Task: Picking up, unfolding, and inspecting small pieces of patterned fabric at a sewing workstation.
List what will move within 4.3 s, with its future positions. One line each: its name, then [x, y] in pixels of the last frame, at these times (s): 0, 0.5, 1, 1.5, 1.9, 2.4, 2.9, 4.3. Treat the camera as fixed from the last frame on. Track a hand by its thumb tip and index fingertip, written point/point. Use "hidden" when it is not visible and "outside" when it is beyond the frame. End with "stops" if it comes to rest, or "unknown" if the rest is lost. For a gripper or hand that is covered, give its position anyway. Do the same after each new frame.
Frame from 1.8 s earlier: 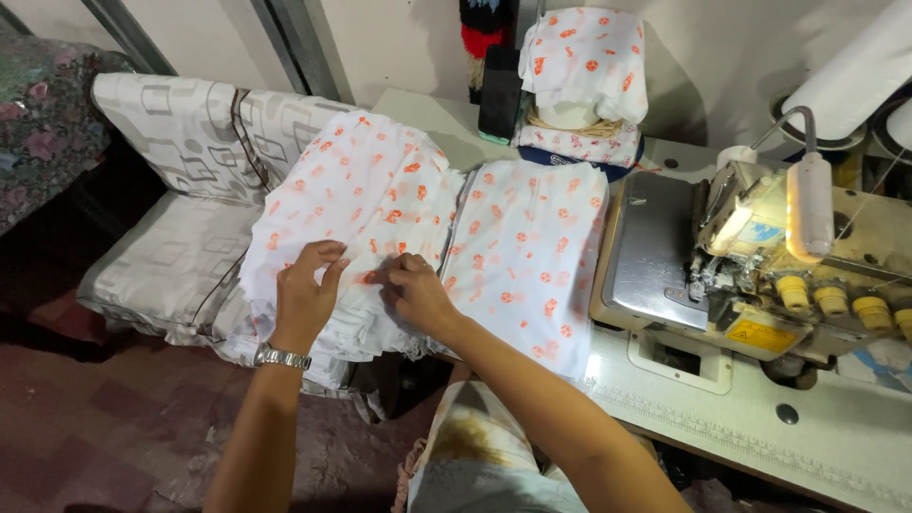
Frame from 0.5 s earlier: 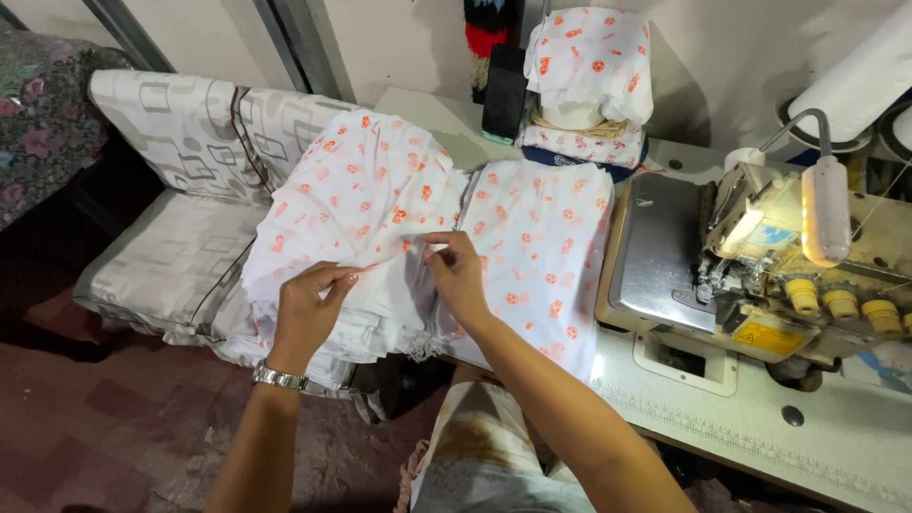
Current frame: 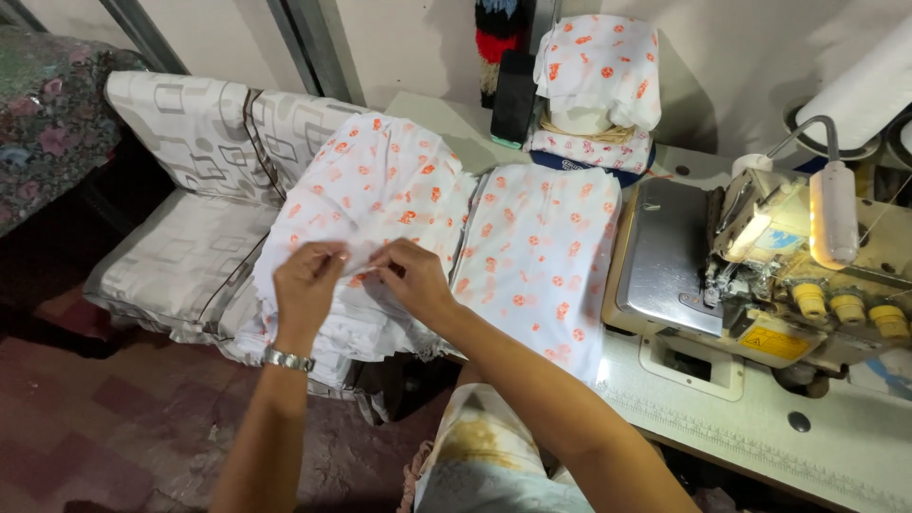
white fabric piece with orange print: [376, 197] [377, 190] [379, 206] [374, 216] [374, 214] [373, 202] [367, 195] [359, 192]
left hand: [343, 254]/[343, 246] [350, 243]/[338, 205] [308, 223]/[310, 219] [337, 258]/[359, 258] [376, 303]/[375, 292] [345, 256]/[349, 258] [340, 254]/[346, 254] [346, 262]/[337, 226]
right hand: [375, 266]/[375, 265] [365, 256]/[360, 252] [382, 283]/[379, 278] [393, 304]/[392, 303] [393, 304]/[391, 304] [394, 290]/[391, 283] [366, 257]/[357, 254] [357, 239]/[361, 229]

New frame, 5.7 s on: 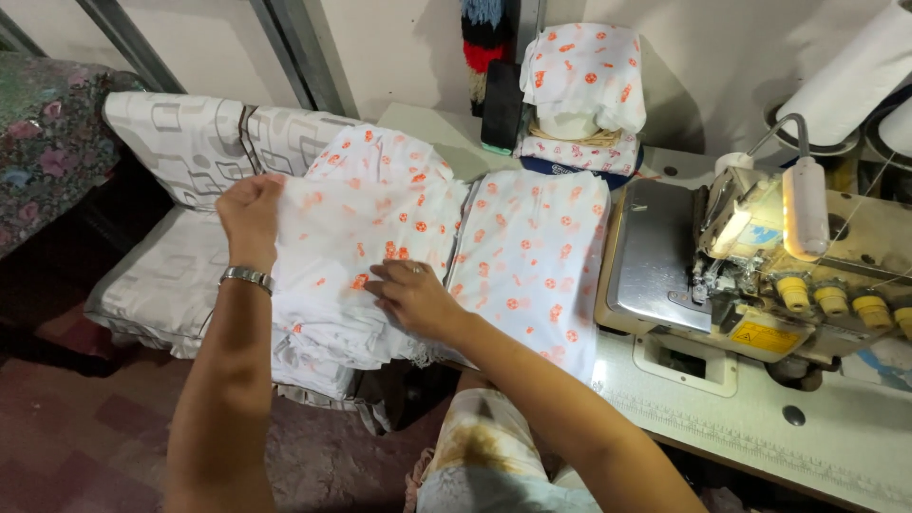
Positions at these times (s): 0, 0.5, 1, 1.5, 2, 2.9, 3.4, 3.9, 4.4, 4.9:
white fabric piece with orange print: [339, 235] [322, 212] [117, 197] [430, 352] [597, 382] [651, 407] [633, 386] [637, 391] [616, 369] [656, 394]
left hand: [277, 179]/[282, 179] [198, 176]/[202, 182] outside/[23, 154] [421, 235]/[421, 232] [668, 266]/[658, 262] [740, 268]/[724, 277] [683, 257]/[677, 256] [711, 292]/[696, 284] [682, 245]/[670, 242] [590, 246]/[583, 243]
right hand: [371, 300]/[367, 289] [377, 266]/[371, 245] [386, 266]/[379, 232] [496, 306]/[490, 285] [617, 361]/[638, 334] [644, 374]/[664, 370] [627, 395]/[637, 402] [607, 415]/[627, 414] [610, 443]/[645, 452] [747, 420]/[758, 424]

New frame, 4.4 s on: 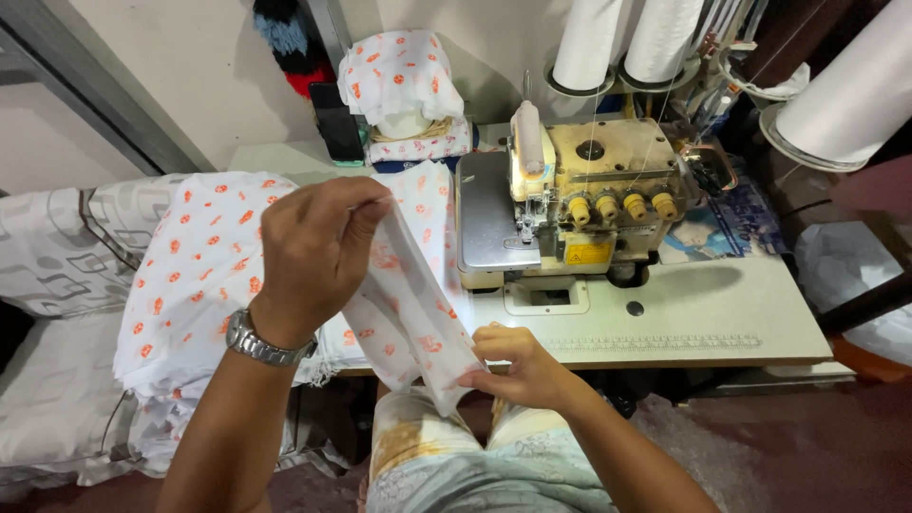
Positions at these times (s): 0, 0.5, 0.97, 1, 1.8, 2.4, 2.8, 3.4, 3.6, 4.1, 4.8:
white fabric piece with orange print: [409, 313] [457, 323] [422, 294] [426, 300] [476, 300] [478, 306] [480, 309] [479, 314] [478, 314] [481, 318] [490, 318]
left hand: [384, 194]/[383, 195] [359, 219]/[353, 218] [290, 187]/[302, 192] [303, 179]/[313, 184] [496, 208]/[496, 211] [495, 213]/[494, 216] [498, 219]/[496, 222] [492, 225]/[489, 229] [491, 220]/[487, 225] [495, 223]/[491, 228] [394, 222]/[398, 221]
right hand: [451, 381]/[483, 378] [541, 321]/[549, 320] [539, 392]/[543, 390] [534, 397]/[543, 394] [518, 285]/[517, 274] [526, 303]/[533, 291] [522, 313]/[534, 306] [504, 335]/[512, 327] [506, 335]/[516, 337] [515, 333]/[520, 333] [566, 326]/[570, 326]

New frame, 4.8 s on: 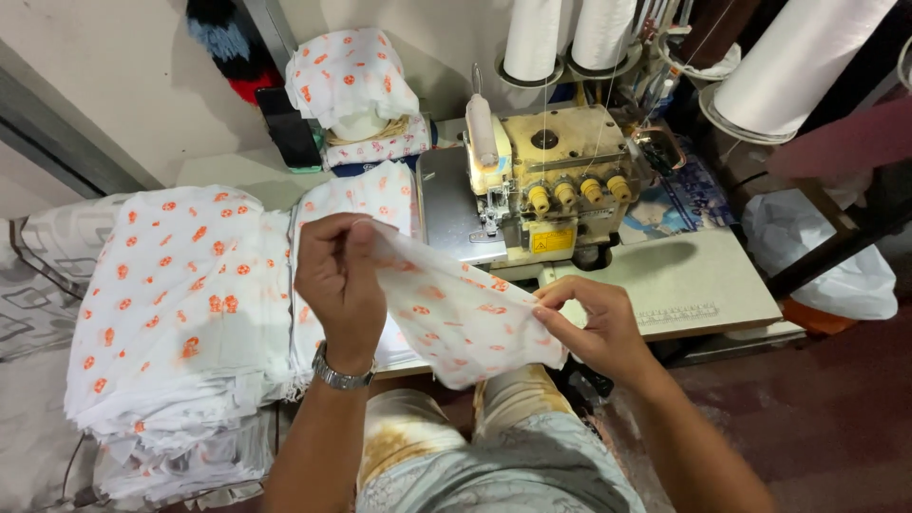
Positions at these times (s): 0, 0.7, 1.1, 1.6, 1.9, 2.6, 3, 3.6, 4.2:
white fabric piece with orange print: [459, 311] [452, 347] [455, 305] [449, 310] [450, 309] [451, 315] stops
left hand: [352, 222]/[356, 221] [382, 234]/[387, 230] [485, 221]/[485, 219] [484, 226]/[486, 222] [484, 226]/[486, 222] [489, 242]/[490, 238] stops
right hand: [534, 311]/[539, 311] [513, 358]/[510, 360] [505, 324]/[514, 310] [482, 281]/[493, 277] [486, 279]/[495, 276] [482, 269]/[489, 268] [486, 268]/[505, 260] stops

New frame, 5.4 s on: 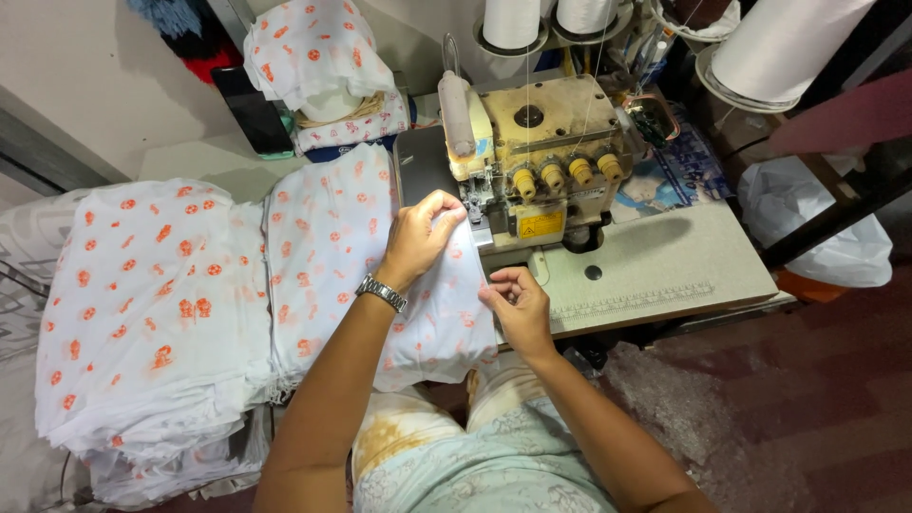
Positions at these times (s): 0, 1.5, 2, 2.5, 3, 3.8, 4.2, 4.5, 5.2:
white fabric piece with orange print: [439, 306] [409, 295] [409, 291] [426, 297] [432, 301] [426, 308] [424, 308] [428, 300] [424, 298]
left hand: [464, 212]/[461, 211] [500, 259]/[492, 230] [503, 250]/[492, 220] [494, 252]/[458, 194] [394, 309]/[397, 280] [473, 434]/[460, 395] [420, 377]/[426, 365] [403, 365]/[409, 353] [382, 354]/[381, 349]
right hand: [479, 291]/[493, 278] [494, 308]/[501, 295] [500, 298]/[508, 285] [505, 293]/[504, 280] [478, 359]/[474, 355] [465, 389]/[453, 386] [451, 371]/[436, 355] [418, 361]/[407, 351] [388, 382]/[391, 380]

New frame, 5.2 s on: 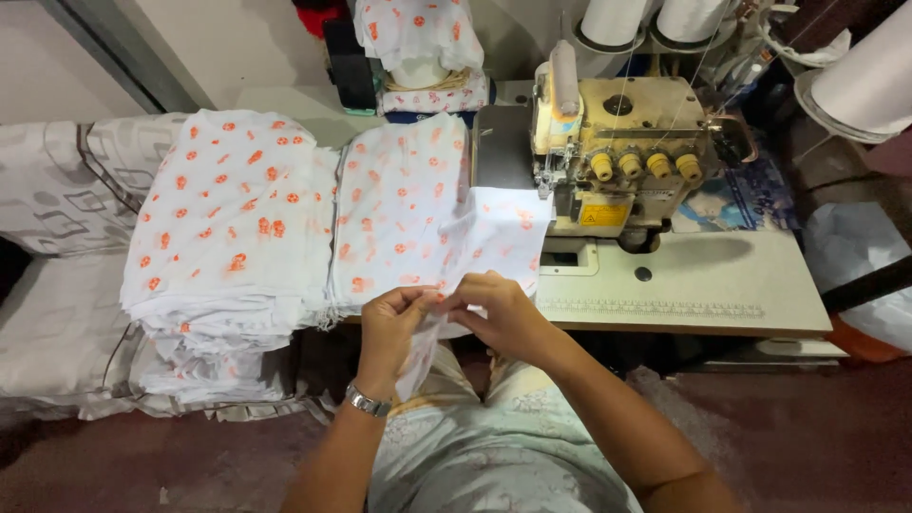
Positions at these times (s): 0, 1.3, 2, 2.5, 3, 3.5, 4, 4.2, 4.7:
white fabric piece with orange print: [487, 249] [477, 256] [486, 285] [492, 283] stops
left hand: [437, 294]/[436, 290] [434, 317]/[439, 312] [534, 393]/[534, 394] [548, 393]/[535, 400] [548, 389]/[539, 395] [546, 384]/[542, 388] [545, 383]/[542, 385] [545, 383]/[540, 388] [544, 392]/[540, 392]
right hand: [443, 315]/[446, 314] [497, 278]/[511, 272] [538, 263]/[545, 259] [541, 247]/[550, 247] [540, 241]/[544, 237] [549, 231]/[549, 230] [552, 236]/[559, 234] [537, 269]/[553, 248] [544, 309]/[556, 298]

